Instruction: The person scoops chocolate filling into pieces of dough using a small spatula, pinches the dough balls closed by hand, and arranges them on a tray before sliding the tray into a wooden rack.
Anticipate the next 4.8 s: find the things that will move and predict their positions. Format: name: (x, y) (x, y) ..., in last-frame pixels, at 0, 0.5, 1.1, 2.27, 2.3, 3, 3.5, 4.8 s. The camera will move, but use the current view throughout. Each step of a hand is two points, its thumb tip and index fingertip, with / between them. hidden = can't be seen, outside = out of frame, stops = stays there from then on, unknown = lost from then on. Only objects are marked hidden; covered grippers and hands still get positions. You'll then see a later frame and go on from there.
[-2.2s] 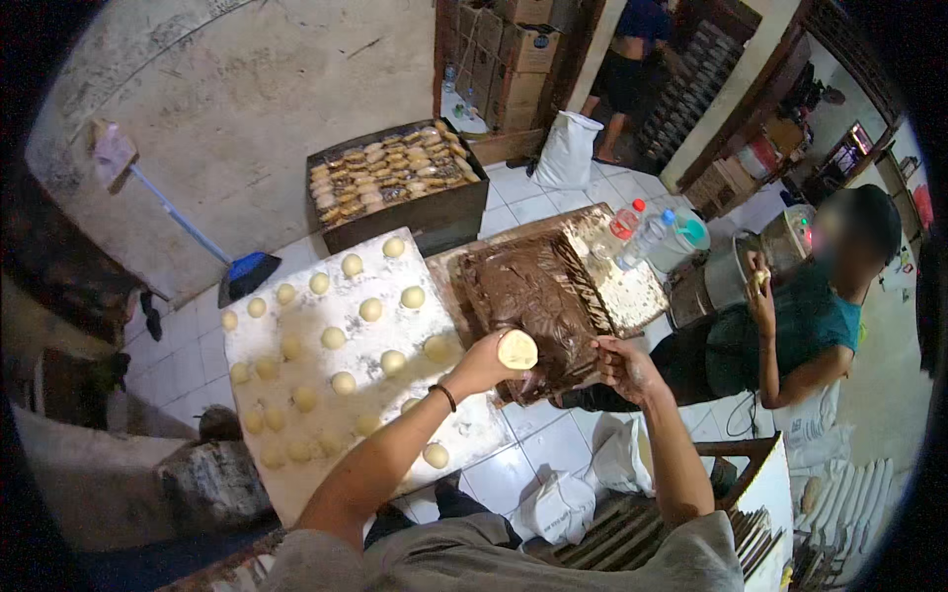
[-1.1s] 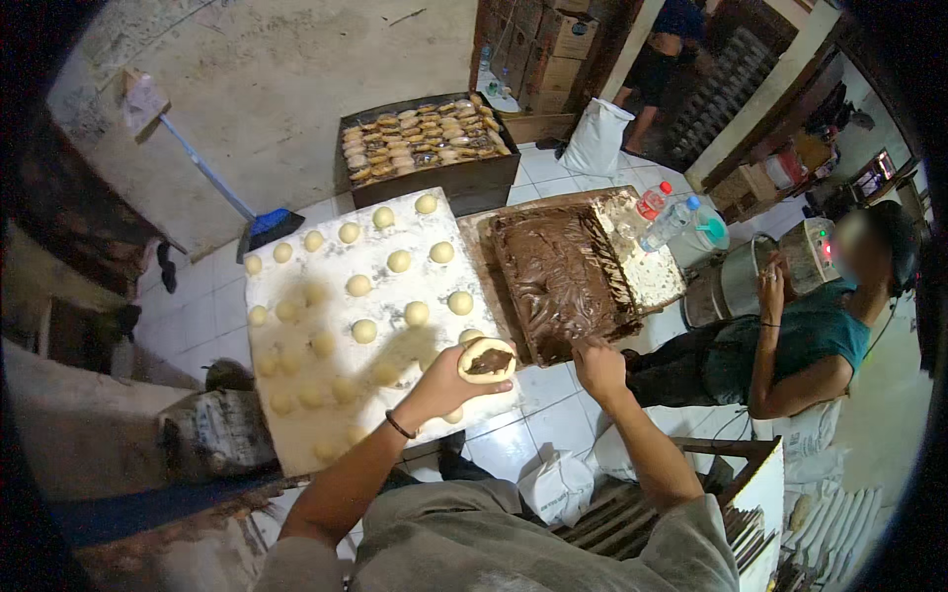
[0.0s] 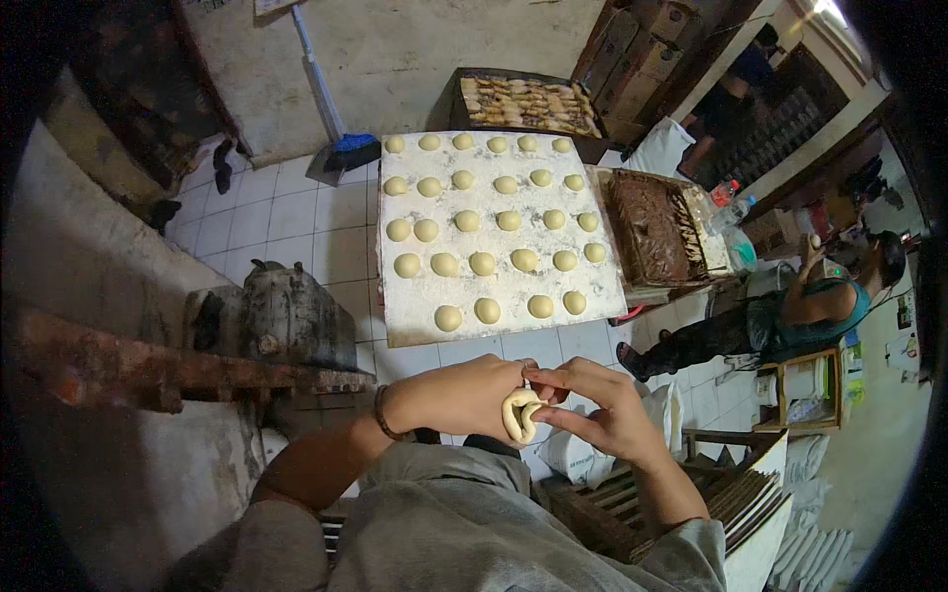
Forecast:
pale dough ball: (520, 414) (558, 447) (624, 537) (643, 513) (640, 513) (620, 527) (591, 510) (459, 428)
left hand: (522, 445)/(527, 399) (571, 487)/(572, 446) (618, 563)/(625, 532) (642, 522)/(646, 501) (642, 520)/(646, 499) (622, 539)/(620, 509) (601, 531)/(603, 495) (477, 457)/(476, 421)
right hand: (538, 419)/(533, 390) (579, 455)/(578, 436) (642, 546)/(649, 535) (651, 529)/(659, 516) (652, 528)/(660, 515) (637, 533)/(637, 525) (605, 521)/(601, 503) (478, 438)/(456, 422)

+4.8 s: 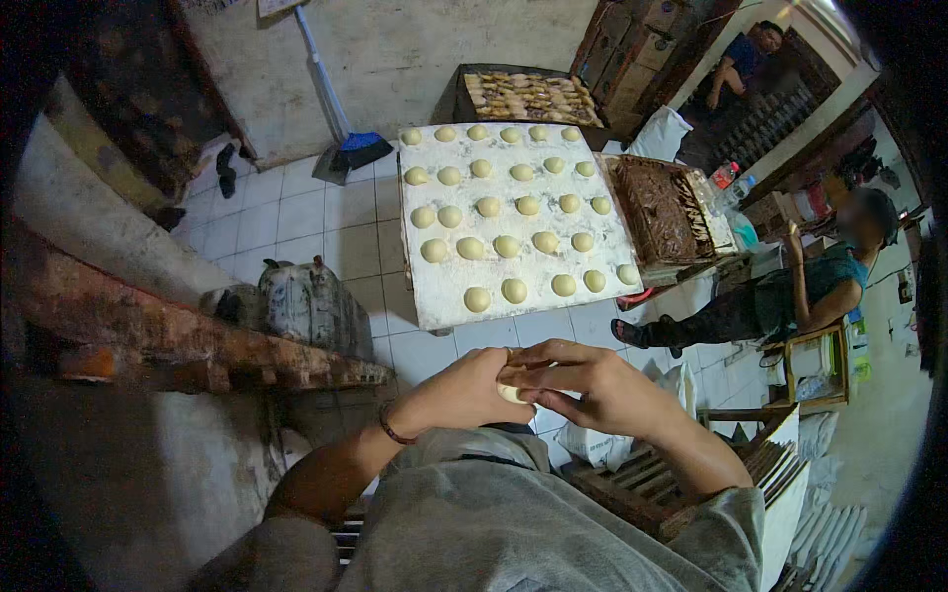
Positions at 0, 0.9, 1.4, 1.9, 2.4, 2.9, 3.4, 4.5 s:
pale dough ball: (514, 389) (592, 488) (654, 525) (639, 509) (639, 521) (625, 510) (562, 439) (434, 298)
left hand: (532, 417)/(525, 384) (625, 502)/(605, 502) (654, 503)/(667, 508) (623, 485)/(654, 460) (633, 514)/(644, 501) (618, 492)/(633, 498) (539, 412)/(556, 425) (450, 313)/(440, 282)
right hand: (535, 396)/(514, 380) (619, 475)/(613, 467) (639, 548)/(661, 504) (640, 520)/(654, 497) (634, 538)/(648, 524) (627, 523)/(632, 514) (574, 448)/(568, 432) (469, 314)/(462, 291)

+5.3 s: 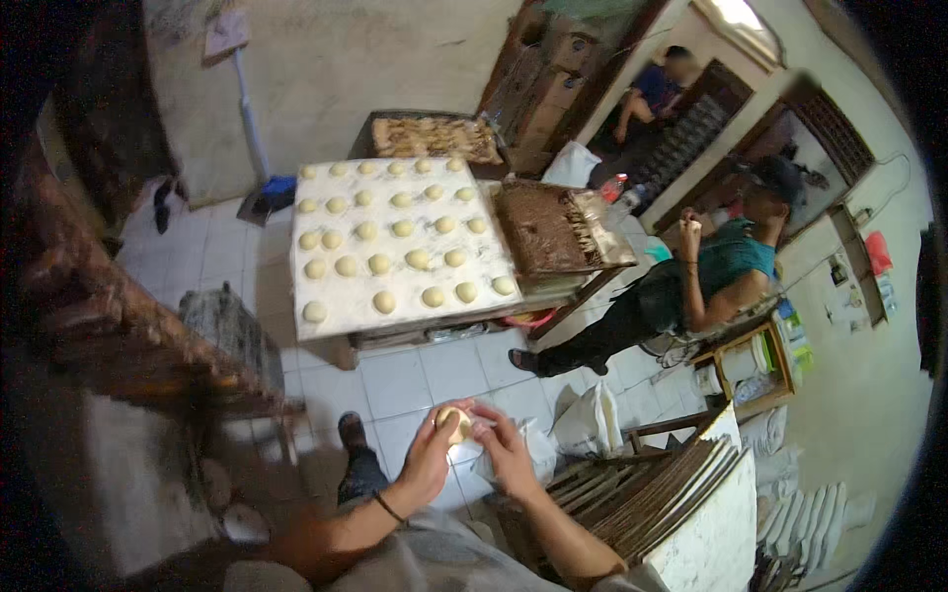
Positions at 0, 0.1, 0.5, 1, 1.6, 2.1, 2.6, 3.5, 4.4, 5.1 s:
pale dough ball: (453, 425) (480, 439) (498, 474) (503, 481) (505, 470) (484, 470) (436, 430) (362, 391) (382, 373) (378, 343)
left hand: (450, 420)/(463, 410) (474, 434)/(482, 421) (493, 473)/(489, 461) (485, 477)/(484, 459) (498, 478)/(492, 459) (475, 462)/(476, 452) (425, 423)/(429, 417) (356, 392)/(363, 391) (373, 382)/(382, 377) (387, 357)/(393, 338)
right hand: (462, 434)/(461, 413) (469, 451)/(466, 440) (495, 475)/(491, 467) (495, 481)/(494, 471) (512, 482)/(511, 469) (489, 478)/(490, 471) (449, 437)/(449, 428) (387, 386)/(385, 380) (391, 383)/(395, 370) (390, 332)/(392, 318)

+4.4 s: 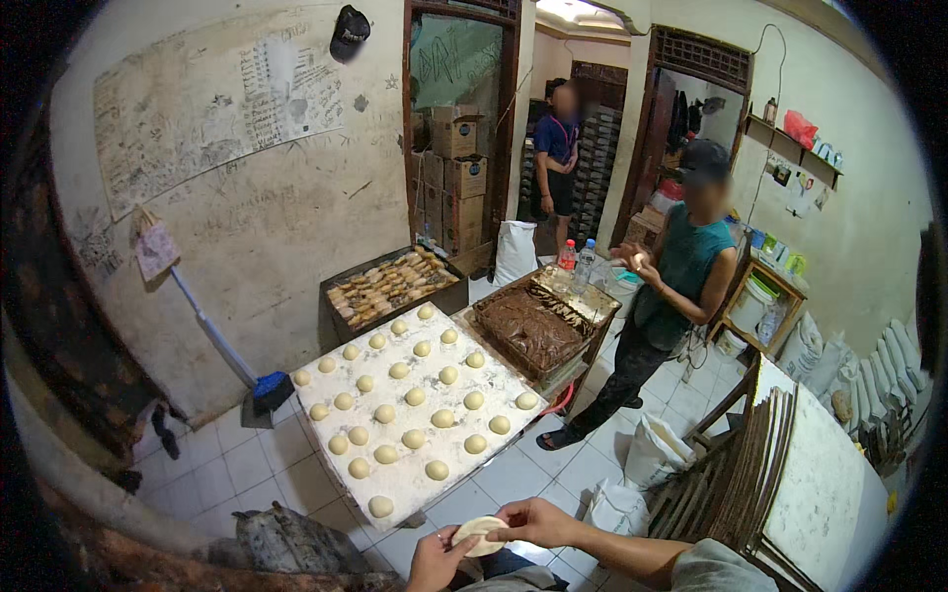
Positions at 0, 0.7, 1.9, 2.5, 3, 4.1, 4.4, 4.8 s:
pale dough ball: (480, 536) (477, 521) (476, 507) (478, 461) (469, 446) (505, 375) (524, 343) (549, 326)
small spatula: hidden hidden hidden (556, 363) (554, 360) (557, 350) (572, 328) (564, 324)
left hand: (474, 544)/(478, 535) (477, 522)/(472, 505) (494, 522)/(489, 504) (500, 461)/(485, 462) (490, 442)/(477, 447) (522, 376)/(505, 372) (539, 348)/(524, 342) (565, 333)/(556, 326)
right hand: (489, 538)/(484, 525) (479, 512)/(474, 500) (502, 524)/(479, 506) (564, 368)/(563, 359) (558, 363)/(561, 365) (562, 348)/(559, 356) (581, 321)/(578, 327) (577, 320)/(571, 320)

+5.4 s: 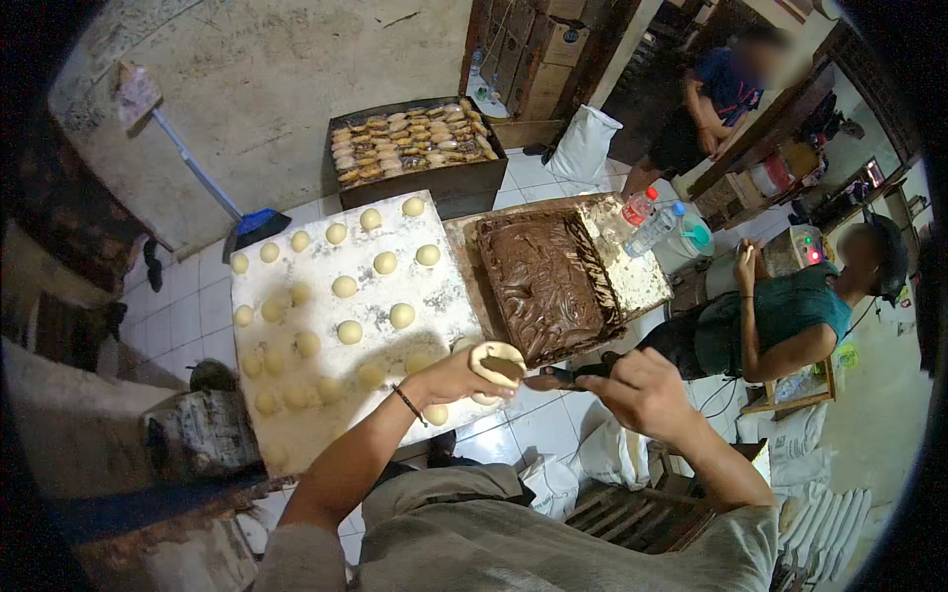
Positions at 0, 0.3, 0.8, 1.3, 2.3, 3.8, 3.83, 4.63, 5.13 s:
pale dough ball: (498, 364) (461, 376) (368, 482) (318, 591) outside outside outside outside outside
small spatula: (560, 382) (560, 360) hidden hidden hidden hidden hidden hidden hidden
left hand: (508, 392)/(516, 362) (480, 400)/(482, 366) (390, 511)/(397, 453) outside outside outside outside outside outside/(376, 591)
right hand: (601, 391)/(582, 376) (561, 368)/(563, 361) (394, 500)/(397, 472) outside outside outside outside outside outside

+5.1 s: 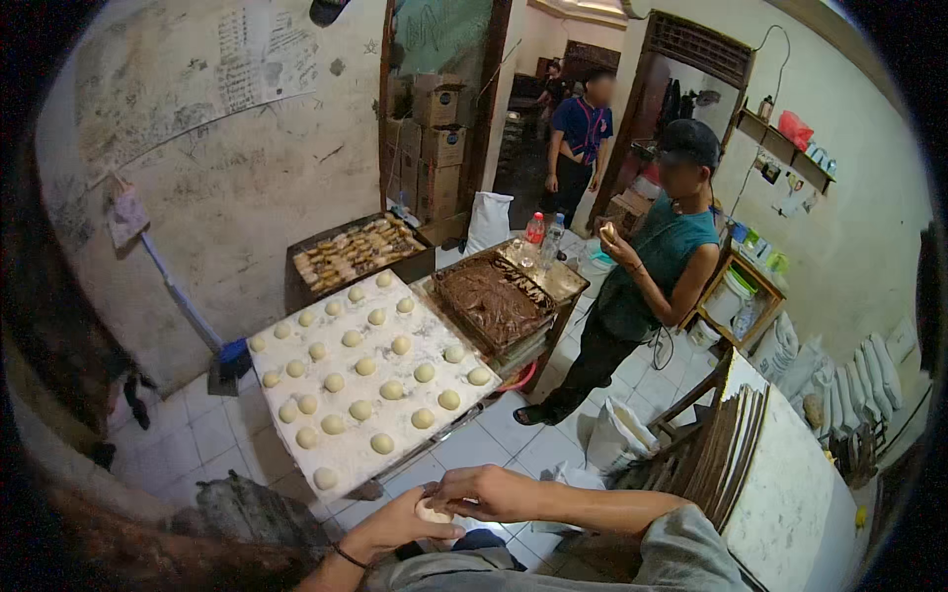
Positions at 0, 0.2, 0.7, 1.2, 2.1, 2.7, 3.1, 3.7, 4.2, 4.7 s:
pale dough ball: (436, 509) (400, 498) (383, 480) (385, 479) (378, 486) (365, 490) (374, 497) (420, 526) (489, 554) (534, 547)
left hand: (457, 531)/(459, 503) (425, 518)/(415, 490) (408, 494)/(391, 466) (412, 492)/(401, 460) (399, 494)/(390, 473) (388, 512)/(385, 481) (394, 510)/(388, 492) (439, 531)/(425, 514) (510, 532)/(510, 544) (520, 533)/(533, 536)
right hand: (447, 513)/(428, 500) (408, 505)/(387, 490) (386, 484)/(374, 471) (393, 490)/(377, 471) (381, 488)/(373, 475) (376, 495)/(356, 484) (382, 503)/(368, 486) (430, 531)/(416, 517) (521, 551)/(518, 529) (532, 562)/(531, 522)

